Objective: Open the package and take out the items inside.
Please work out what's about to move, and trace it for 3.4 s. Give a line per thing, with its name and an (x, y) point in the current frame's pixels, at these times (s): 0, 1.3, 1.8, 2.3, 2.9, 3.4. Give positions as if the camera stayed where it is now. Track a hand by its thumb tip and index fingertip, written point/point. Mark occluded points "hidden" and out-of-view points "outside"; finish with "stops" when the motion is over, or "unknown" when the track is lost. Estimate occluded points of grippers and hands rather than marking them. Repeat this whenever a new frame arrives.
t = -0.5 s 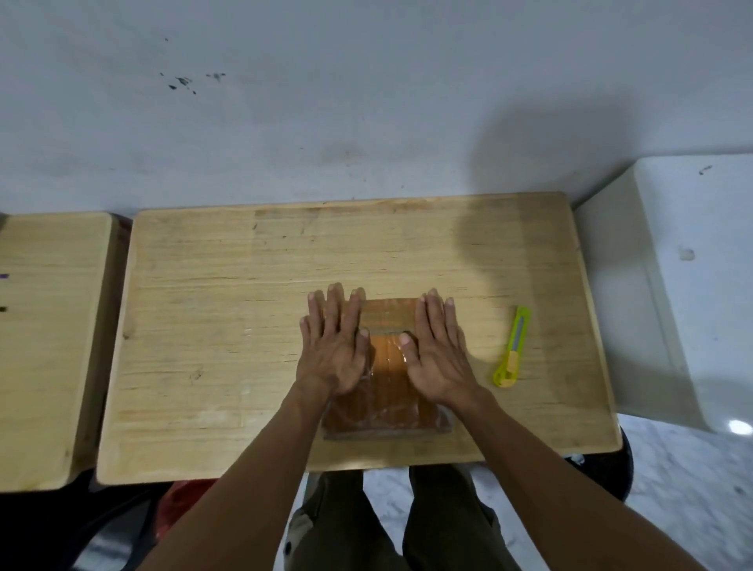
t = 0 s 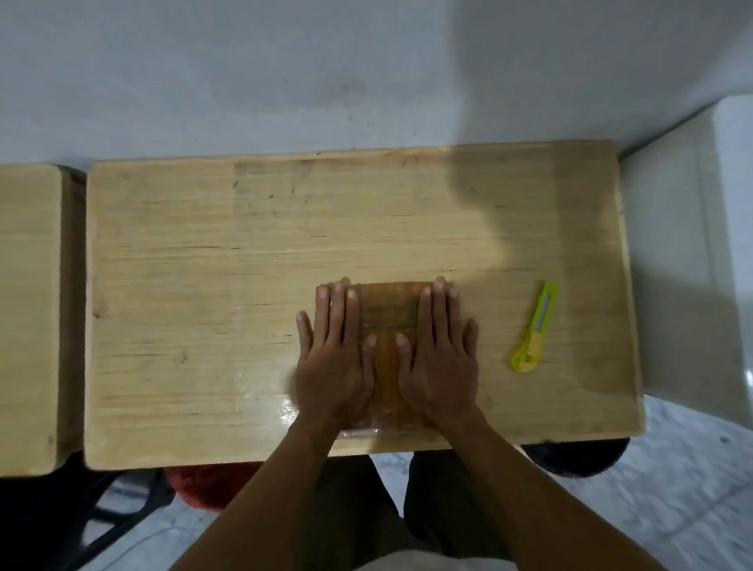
brown taped cardboard package: (387, 358) (391, 361) (420, 441) outside outside (668, 537)
left hand: (368, 336)/(348, 294) (362, 339)/(325, 306) (372, 387)/(347, 351) (517, 514)/(522, 447) outside/(714, 547) (664, 502)/(662, 460)
right hand: (403, 335)/(432, 293) (421, 349)/(451, 315) (451, 386)/(477, 332) outside outside (720, 551)/(746, 545)

